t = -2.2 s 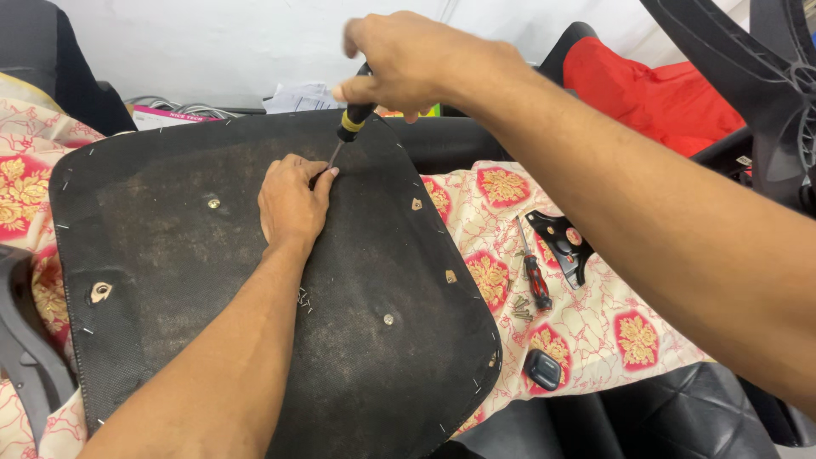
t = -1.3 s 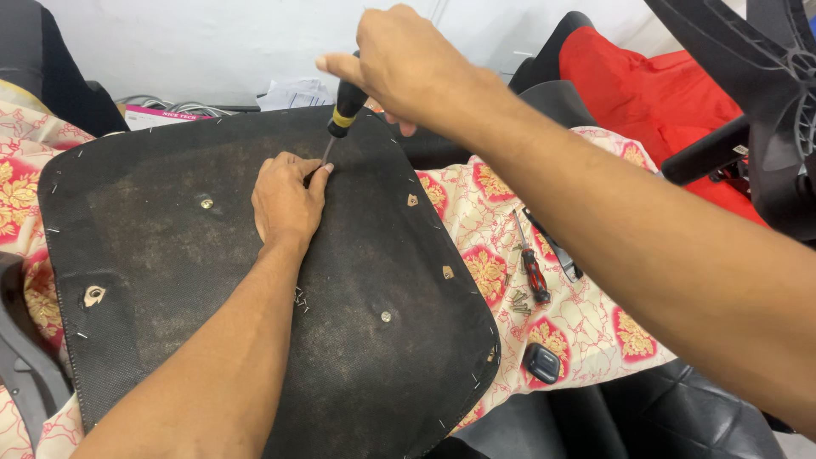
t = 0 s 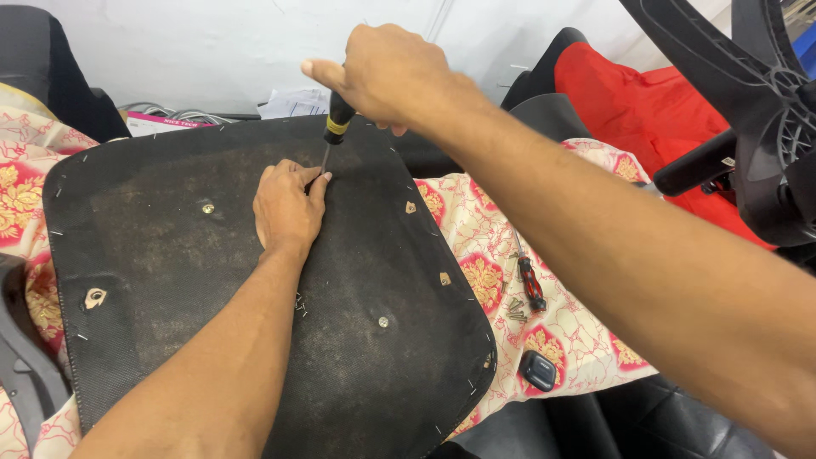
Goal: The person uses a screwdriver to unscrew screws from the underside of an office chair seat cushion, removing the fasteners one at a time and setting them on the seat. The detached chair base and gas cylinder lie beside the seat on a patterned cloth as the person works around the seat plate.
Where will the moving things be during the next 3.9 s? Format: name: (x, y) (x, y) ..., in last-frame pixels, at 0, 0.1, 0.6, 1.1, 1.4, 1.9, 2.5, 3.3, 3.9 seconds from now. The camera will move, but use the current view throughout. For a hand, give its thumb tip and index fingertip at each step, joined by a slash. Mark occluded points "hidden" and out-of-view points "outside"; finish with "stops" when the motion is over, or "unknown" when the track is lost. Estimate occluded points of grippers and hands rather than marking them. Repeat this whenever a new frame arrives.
right hand: (303, 77)/(370, 106) (323, 107)/(358, 106) (317, 99)/(377, 122) (332, 85)/(382, 101) (328, 90)/(381, 100) (309, 99)/(348, 73) (308, 80)/(367, 101) (319, 74)/(378, 97) (319, 80)/(383, 94)

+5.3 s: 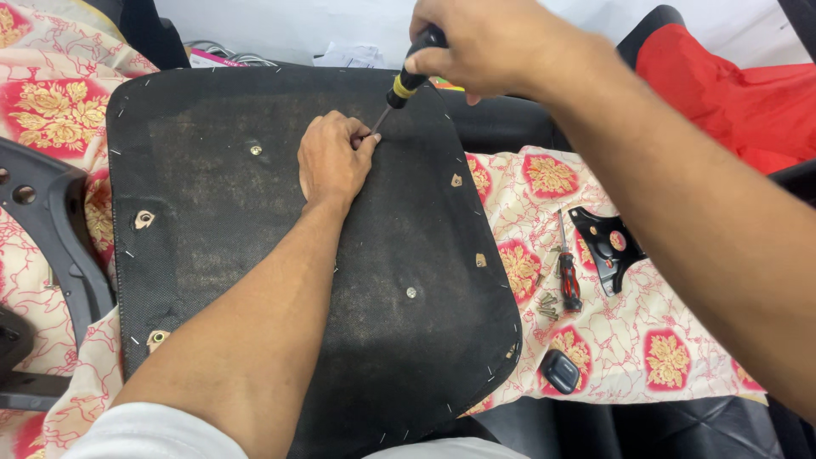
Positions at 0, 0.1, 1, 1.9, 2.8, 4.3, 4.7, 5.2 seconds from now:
black and yellow screwdriver: (403, 89) (399, 90) (401, 84) (469, 254) (521, 343) (543, 281) (575, 294) (582, 317)
left hand: (376, 138)/(366, 138) (377, 138)/(366, 140) (378, 135)/(369, 136) (371, 150)/(376, 133) (496, 288)/(495, 269) (444, 285)/(441, 275) (527, 339)/(524, 302) (532, 353)/(530, 326)
right hand: (393, 48)/(429, 62) (381, 24)/(433, 47) (392, 48)/(431, 55) (465, 273)/(486, 288) (506, 362)/(516, 363) (537, 302)/(549, 289) (543, 319)/(553, 319) (541, 345)/(548, 340)

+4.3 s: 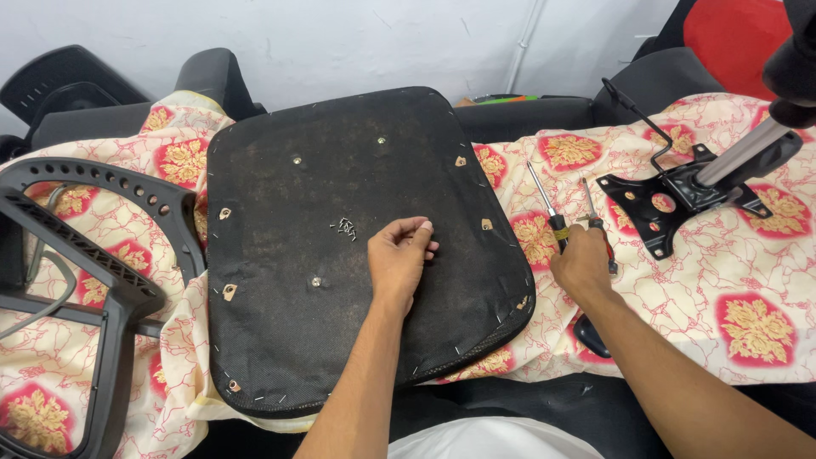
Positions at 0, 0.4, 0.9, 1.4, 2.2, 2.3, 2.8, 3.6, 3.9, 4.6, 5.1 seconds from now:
black and yellow screwdriver: (561, 232) (550, 216) (549, 230) (539, 225) (571, 202) (569, 186) (540, 177) (533, 167) (526, 170) (509, 168) (516, 169)
small metal screw: hidden hidden (505, 264) (474, 222) (484, 228) (480, 223) (480, 224) hidden hidden hidden hidden
left hand: (427, 223)/(428, 219) (498, 253)/(490, 223) (505, 263)/(504, 244) (480, 221)/(472, 211) (485, 230)/(483, 218) (483, 228)/(479, 214) (488, 226)/(480, 215) (487, 227)/(475, 207) (490, 227)/(477, 207) (487, 226)/(480, 209) (483, 221)/(477, 215)
right hand: (559, 252)/(570, 239) (525, 243)/(536, 242) (517, 259)/(523, 255) (538, 245)/(539, 245) (584, 194)/(603, 175) (578, 182)/(598, 158) (541, 170)/(553, 135) (536, 159)/(541, 129) (529, 162)/(535, 132) (501, 154)/(560, 150) (509, 154)/(527, 123)

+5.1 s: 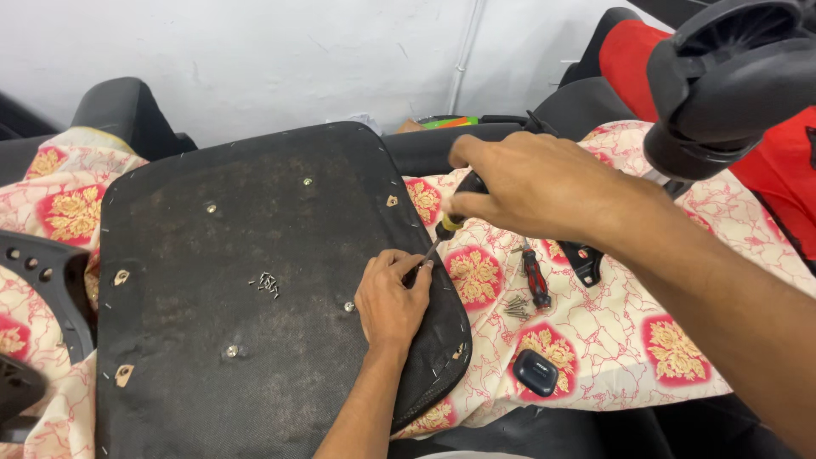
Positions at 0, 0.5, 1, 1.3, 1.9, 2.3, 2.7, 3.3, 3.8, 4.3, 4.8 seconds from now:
black and yellow screwdriver: (451, 222) (443, 226) (439, 224) (447, 230) (439, 234) (443, 233) (442, 233) (445, 238) (457, 234) (443, 235) (449, 228)
right hand: (443, 209)/(462, 172) (444, 204)/(487, 192) (429, 190)/(497, 212) (434, 190)/(487, 197) (432, 215)/(478, 213) (444, 206)/(506, 219) (432, 215)/(501, 228) (428, 228)/(488, 220) (468, 217)/(506, 211) (437, 232)/(467, 203) (450, 193)/(515, 208)

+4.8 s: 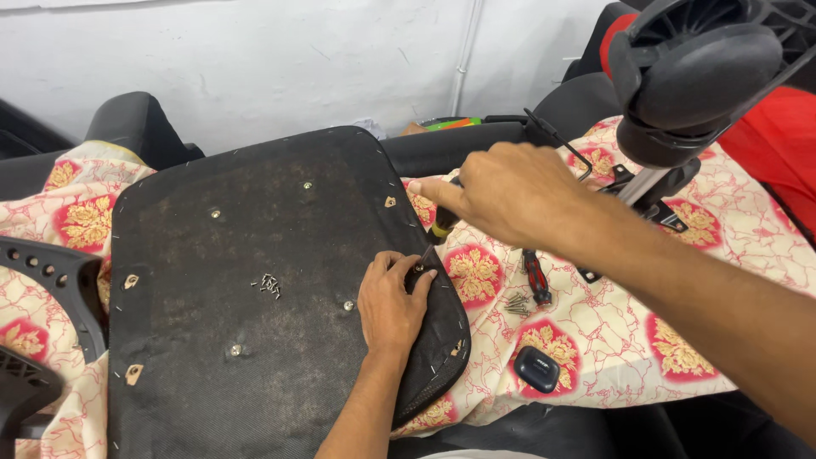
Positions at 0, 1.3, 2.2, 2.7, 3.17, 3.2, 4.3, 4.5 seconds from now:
black and yellow screwdriver: (442, 227) (440, 234) (451, 233) (449, 233) (441, 244) (440, 242) (439, 237) (436, 235)
right hand: (442, 193)/(508, 206) (428, 232)/(455, 197) (461, 227)/(528, 237) (434, 236)/(435, 191) (443, 236)/(486, 227) (449, 232)/(503, 234) (445, 214)/(496, 218) (419, 244)/(421, 195)

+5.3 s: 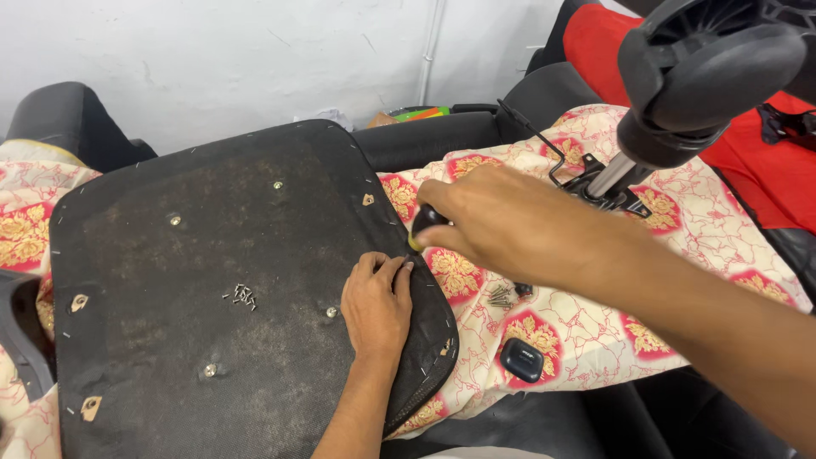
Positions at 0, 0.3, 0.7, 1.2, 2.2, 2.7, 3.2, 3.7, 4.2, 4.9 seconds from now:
black and yellow screwdriver: (418, 237) (427, 232) (425, 239) (423, 233) (417, 242) (424, 236) (420, 239) (446, 308) (524, 279) (502, 272)
left hand: (407, 265)/(400, 261) (407, 265)/(399, 260) (408, 266)/(400, 261) (406, 266)/(400, 262) (405, 265)/(399, 259) (405, 265)/(400, 259) (420, 276)/(405, 261) (404, 273)/(398, 261) (394, 273)/(392, 256) (395, 290)/(394, 275)
right hand: (408, 240)/(428, 203) (403, 236)/(428, 192) (414, 243)/(422, 214) (428, 213)/(490, 224) (404, 220)/(469, 233) (425, 227)/(469, 211) (403, 222)/(460, 222) (444, 322)/(465, 323) (502, 295)/(523, 288) (500, 284)/(510, 272)

